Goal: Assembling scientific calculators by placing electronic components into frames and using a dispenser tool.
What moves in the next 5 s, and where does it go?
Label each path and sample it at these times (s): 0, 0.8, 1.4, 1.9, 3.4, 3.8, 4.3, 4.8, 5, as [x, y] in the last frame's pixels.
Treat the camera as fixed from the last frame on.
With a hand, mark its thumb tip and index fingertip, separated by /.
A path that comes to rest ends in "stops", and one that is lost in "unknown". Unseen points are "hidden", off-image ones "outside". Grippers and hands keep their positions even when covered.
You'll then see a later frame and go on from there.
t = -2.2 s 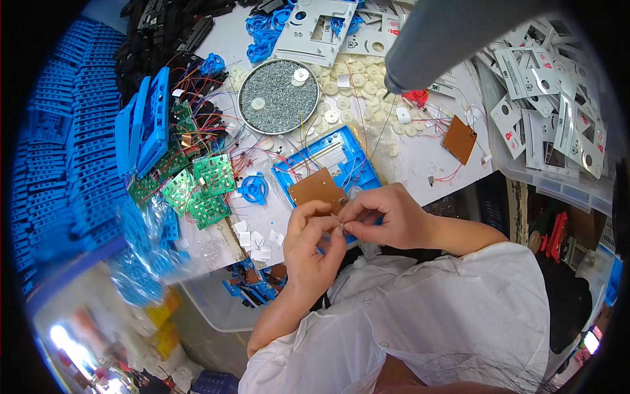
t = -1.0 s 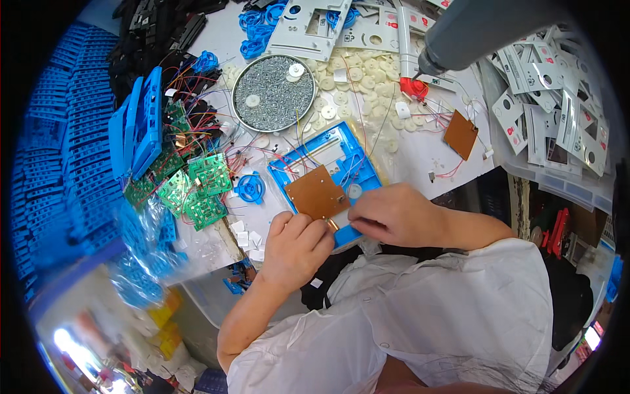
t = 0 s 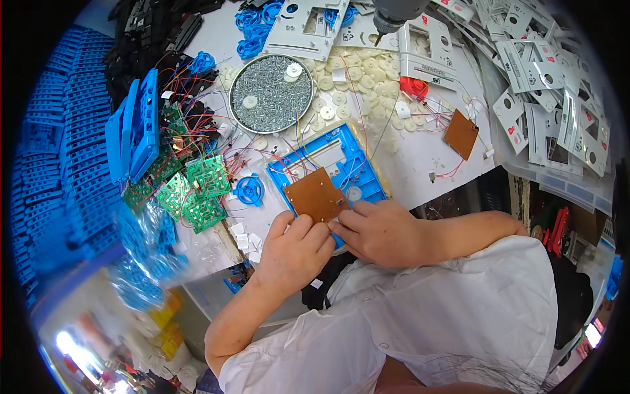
small white adhesive square: hidden hidden [321, 263] [301, 260] [309, 253] [325, 249] hidden hidden hidden
left hand: [323, 244]/[323, 241] [323, 239]/[316, 230] [314, 266]/[313, 263] [292, 261]/[295, 259] [295, 251]/[303, 246] [317, 246]/[326, 238] [331, 252]/[322, 230] [363, 237]/[373, 222] [363, 239]/[374, 224]
right hand: [355, 242]/[340, 226] [356, 243]/[341, 224] [356, 241]/[344, 226] [351, 246]/[329, 227] [360, 248]/[342, 228] [343, 233]/[342, 224] [373, 217]/[372, 210] [393, 226]/[393, 221] [394, 224]/[391, 218]

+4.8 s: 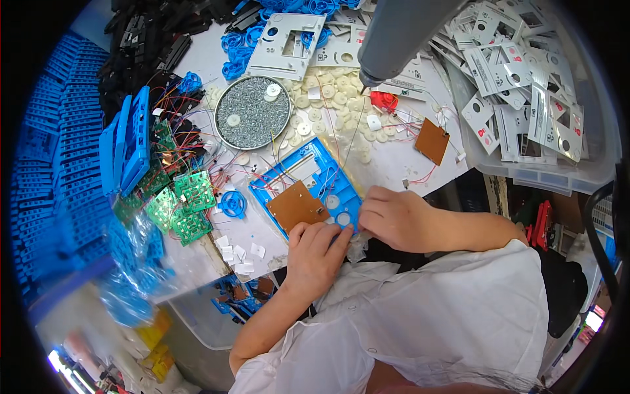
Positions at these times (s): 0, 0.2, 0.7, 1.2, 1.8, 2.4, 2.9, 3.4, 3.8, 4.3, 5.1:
blue plastic frame with brown circuit board: [308, 192] [308, 192] [309, 193] [309, 193] [309, 193] [311, 194] [310, 205] stops
left hand: [343, 245]/[351, 229] [343, 246]/[352, 231] [342, 248]/[356, 231] [345, 250]/[361, 228] [345, 245]/[363, 223] [322, 229]/[320, 215] [275, 200]/[272, 191] [286, 194]/[280, 185] [276, 188]/[271, 183] [305, 234]/[309, 206] [270, 198]/[259, 199]
right hand: [371, 232]/[370, 227] [371, 229]/[369, 224] [373, 227]/[373, 221] [373, 220]/[372, 205] [370, 202]/[366, 177] [384, 189]/[386, 176] [299, 183]/[299, 169] [296, 181]/[296, 174] [299, 185]/[298, 176] [292, 165]/[280, 171] [283, 156]/[266, 156]

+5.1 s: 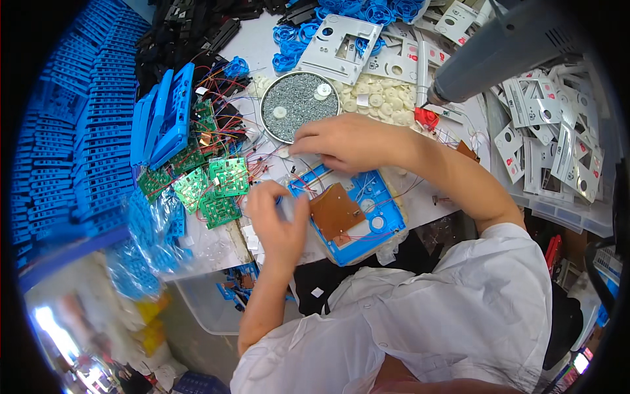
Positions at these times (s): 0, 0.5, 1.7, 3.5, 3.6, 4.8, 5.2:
left hand: [304, 196]/[293, 196] [308, 192]/[304, 188] [324, 183]/[324, 176] [339, 189]/[340, 186] [339, 189]/[340, 187] [341, 182]/[337, 167] [311, 169]/[310, 167]
right hand: [323, 158]/[306, 155] [332, 169]/[326, 163] [353, 211]/[347, 200] [370, 205]/[358, 189] [371, 206]/[359, 189] [370, 209]/[356, 192] [368, 208]/[349, 189]

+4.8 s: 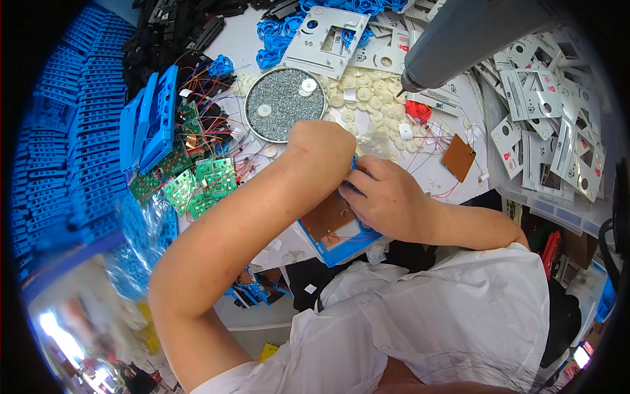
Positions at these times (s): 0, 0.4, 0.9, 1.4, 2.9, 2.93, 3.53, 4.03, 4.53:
oblong black plastic part: hidden hidden hidden hidden [212, 29] [214, 29] [266, 108] [336, 217] [321, 182]
left hand: [330, 178]/[327, 163] [298, 167]/[298, 164] [293, 174]/[280, 175] [311, 197]/[304, 197] [323, 221]/[323, 214] [324, 220]/[324, 212] [315, 219]/[310, 215] [307, 214]/[303, 211] [308, 214]/[304, 209]
right hand: [360, 206]/[346, 189] [358, 205]/[338, 186] [357, 206]/[340, 185] [341, 213]/[314, 181] [232, 33]/[221, 24] [232, 27]/[220, 19] [282, 94]/[264, 98] [327, 201]/[329, 191] [327, 240]/[306, 200]

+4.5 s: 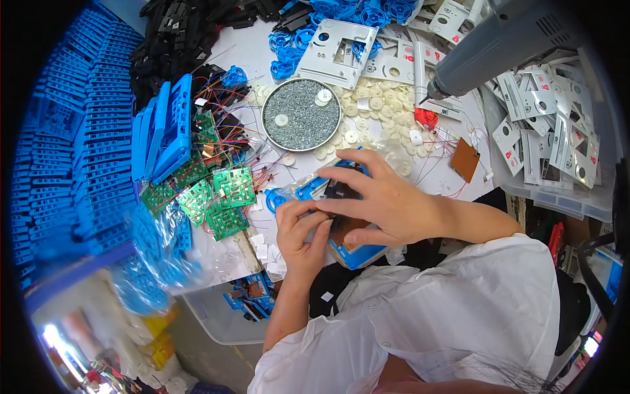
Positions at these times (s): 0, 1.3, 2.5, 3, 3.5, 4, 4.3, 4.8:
oblong black plastic part: [343, 187] [351, 205] [355, 209] [352, 212] [340, 223] [339, 225] stops
left hand: [327, 220]/[324, 214] [318, 217]/[316, 210] [325, 214]/[323, 207] [329, 213]/[330, 205] [317, 224]/[318, 218] [317, 229]/[315, 226] [333, 247]/[323, 225] [335, 246]/[321, 217]
right hand: [350, 243]/[329, 205] [360, 207]/[355, 189] [376, 220]/[362, 196] [371, 220]/[352, 195] [362, 231]/[340, 205] [363, 233]/[336, 212] stops

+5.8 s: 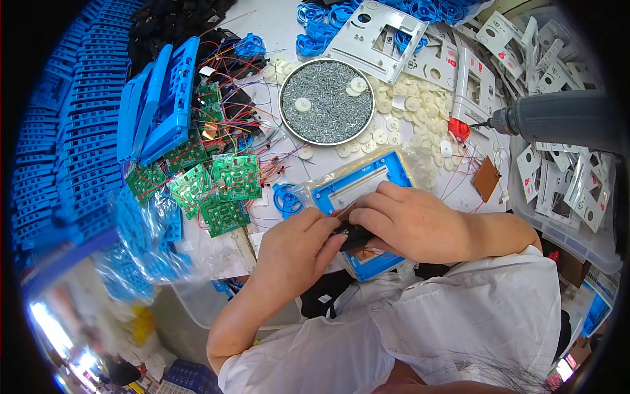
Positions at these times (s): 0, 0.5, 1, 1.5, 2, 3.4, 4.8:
left hand: [340, 241]/[336, 224] [328, 229]/[326, 223] [329, 226]/[328, 219] [324, 232]/[331, 225] [326, 231]/[330, 226] [341, 230]/[332, 233] [330, 102]/[324, 107]

